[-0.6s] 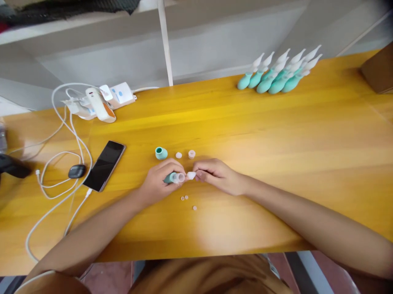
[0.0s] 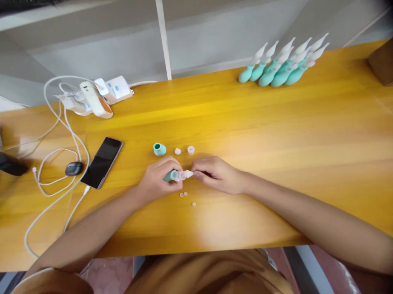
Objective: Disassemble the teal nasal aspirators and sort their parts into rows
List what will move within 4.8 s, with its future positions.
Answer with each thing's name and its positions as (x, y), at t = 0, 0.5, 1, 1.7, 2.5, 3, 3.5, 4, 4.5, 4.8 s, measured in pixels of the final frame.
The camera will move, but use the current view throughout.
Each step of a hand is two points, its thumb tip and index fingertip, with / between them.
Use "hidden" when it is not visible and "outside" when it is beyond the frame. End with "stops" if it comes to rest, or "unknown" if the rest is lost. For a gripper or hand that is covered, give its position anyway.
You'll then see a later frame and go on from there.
teal aspirator bulb: (169, 176) (180, 192) (175, 183) (176, 188) (193, 197) (187, 180) (183, 191) (235, 137) (227, 140) (227, 140)
clear aspirator connector: (179, 176) (189, 195) (188, 180) (190, 182) (215, 189) (218, 146) (215, 145) stops
white aspirator tip: (189, 174) (198, 182) (201, 153) (202, 149) stops
white aspirator tip: (260, 51) (260, 51) (260, 51) (260, 51) (260, 51) (260, 51) (260, 51) (260, 51) (260, 51) (247, 76)
left hand: (178, 177)/(180, 178) (180, 195)/(185, 194) (183, 183)/(184, 187) (183, 184)/(189, 183) (193, 195)/(198, 191) (191, 187)/(195, 178) (193, 211)/(190, 178) (175, 211)/(189, 176) (179, 202)/(192, 181) (181, 198)/(190, 182)
right hand: (194, 174)/(204, 180) (204, 180)/(214, 182) (204, 152)/(216, 161) (204, 147)/(214, 155) (210, 178)/(220, 191) (205, 151)/(224, 150) (187, 207)/(203, 185) (229, 140)/(250, 144) (256, 95)/(261, 110) (275, 47)/(266, 36)

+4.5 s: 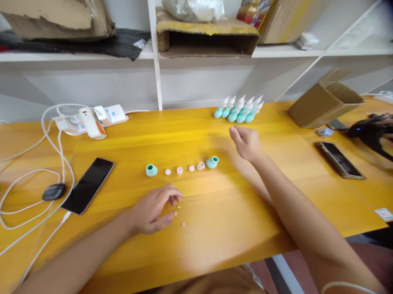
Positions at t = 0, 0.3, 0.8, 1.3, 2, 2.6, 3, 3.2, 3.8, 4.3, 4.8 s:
teal aspirator bulb: (218, 114) (218, 114) (215, 111) (168, 192) (168, 201) (169, 203) (169, 201) (169, 201) (170, 203) (171, 207) (168, 202)
clear aspirator connector: hidden hidden hidden (181, 183) (179, 200) (181, 201) (181, 199) (180, 199) (182, 202) (183, 208) (181, 203)
white aspirator tip: (227, 100) (220, 115) (206, 143) (190, 178) (185, 200) (188, 201) (190, 199) (191, 199) (193, 197) (190, 201) (189, 196)
left hand: (173, 219)/(184, 198) (175, 216)/(182, 200) (175, 210)/(180, 201) (180, 205)/(170, 180) (185, 210)/(177, 200) (178, 208)/(179, 203) (180, 209)/(179, 202) (184, 208)/(178, 201) (178, 207)/(180, 204) (184, 215)/(179, 208) (185, 215)/(179, 203)
right hand: (228, 130)/(233, 140) (237, 100)/(230, 93) (229, 99)/(228, 98) (194, 176)/(193, 176) (184, 201)/(193, 205) (189, 202)/(197, 206) (187, 200)/(192, 204) (186, 200)/(193, 204) (192, 194)/(201, 201) (188, 199)/(198, 202) (188, 194)/(195, 200)

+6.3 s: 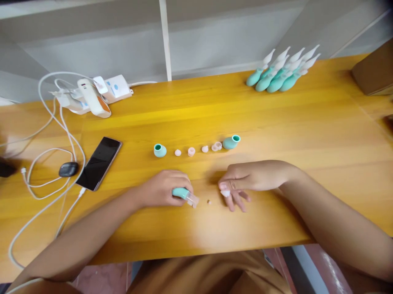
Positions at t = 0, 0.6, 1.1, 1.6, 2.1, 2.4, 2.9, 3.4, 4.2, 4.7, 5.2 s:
teal aspirator bulb: (181, 193) (175, 180) (174, 179) (175, 179) (176, 180) (178, 181) (175, 180) (181, 192) (185, 191) (185, 183) (186, 185)
clear aspirator connector: (193, 199) (190, 182) (189, 180) (190, 179) (190, 180) (190, 182) (188, 179) hidden hidden (203, 134) (210, 132)
white aspirator tip: (225, 193) (215, 168) (200, 179) (201, 179) (207, 136) (203, 137) (200, 138) stops
left hand: (186, 197)/(190, 198) (187, 186)/(187, 184) (186, 184)/(184, 184) (186, 183)/(183, 183) (188, 185)/(183, 183) (187, 187)/(185, 183) (188, 185)/(184, 183) (195, 200)/(186, 195) (197, 204)/(192, 194) (191, 193)/(193, 171) (189, 192)/(193, 179)
right hand: (218, 189)/(232, 207) (212, 162)/(207, 184) (200, 181)/(209, 182) (201, 188)/(209, 180) (205, 132)/(220, 140) (198, 131)/(212, 138) (192, 155)/(209, 160) (187, 187)/(199, 200) unknown

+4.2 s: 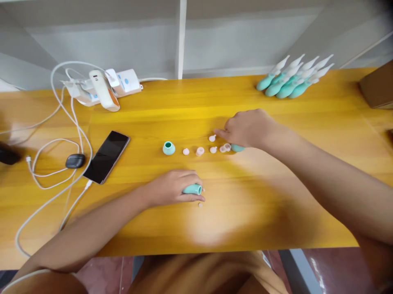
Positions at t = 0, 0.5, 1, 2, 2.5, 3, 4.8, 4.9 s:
teal aspirator bulb: (193, 189) (193, 181) (193, 183) (194, 183) (196, 191) (245, 124) (236, 131) (236, 131)
teal aspirator bulb: (273, 89) (273, 89) (273, 89) (273, 89) (273, 89) (273, 89) (225, 166) (195, 185)
clear aspirator connector: hidden hidden hidden hidden hidden hidden (248, 160) (211, 183)
white aspirator tip: hidden hidden hidden hidden hidden hidden (263, 155) (221, 179)
left hand: (204, 203)/(200, 193) (198, 191)/(201, 170) (196, 190)/(200, 178) (194, 193)/(202, 170) (204, 209)/(206, 172) (203, 197)/(204, 175) (193, 195)/(194, 174) (198, 201)/(198, 174)

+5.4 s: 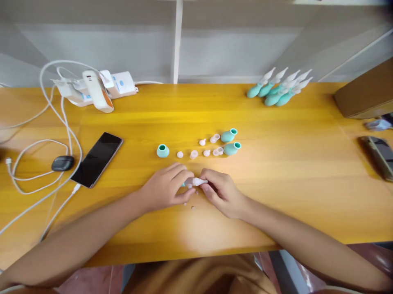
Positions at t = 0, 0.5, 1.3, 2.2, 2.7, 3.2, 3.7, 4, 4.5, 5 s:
teal aspirator bulb: (184, 184) (188, 188) hidden (176, 177) (176, 180) (182, 190) (181, 190) (179, 186) (176, 189) (180, 195)
clear aspirator connector: (190, 183) (195, 186) (193, 182) (187, 176) (188, 181) (193, 192) (192, 190) (189, 185) (189, 189) (185, 168)
white aspirator tip: (198, 181) (204, 182) (210, 177) (201, 181) (199, 184) (209, 173) (191, 138) (190, 142) stops
left hand: (194, 188)/(191, 183) (193, 190)/(196, 186) (192, 190)/(190, 183) (195, 186)/(188, 179) (191, 184)/(190, 183) (189, 193)/(192, 192) (186, 193)/(193, 190) (186, 189)/(191, 180) (192, 194)/(185, 175) (196, 202)/(193, 184)
right hand: (201, 185)/(205, 190) (207, 181)/(223, 190) (209, 175)/(226, 186) (205, 182)/(214, 192) (203, 187)/(215, 193) (211, 175)/(226, 185) (193, 136)/(202, 141) (197, 135)/(206, 138) (176, 191)/(191, 194) (183, 129)/(205, 143)

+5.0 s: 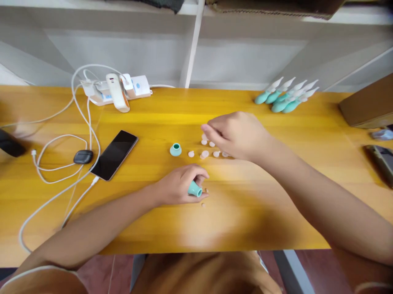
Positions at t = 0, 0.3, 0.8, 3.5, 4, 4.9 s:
teal aspirator bulb: (195, 189) (193, 185) (192, 179) (179, 134) stops
clear aspirator connector: (200, 164) (197, 154) (194, 139) stops
teal nasal aspirator with white tip: (279, 106) (279, 106) (279, 106) hidden (203, 182) (204, 191)
left hand: (208, 197)/(206, 180) (205, 192)/(204, 176) (209, 192)/(199, 155) (201, 191)/(206, 178) (213, 192)/(206, 181) (199, 190)/(202, 187)
right hand: (200, 129)/(219, 143) (186, 136)/(198, 140) (190, 187)/(203, 172) unknown

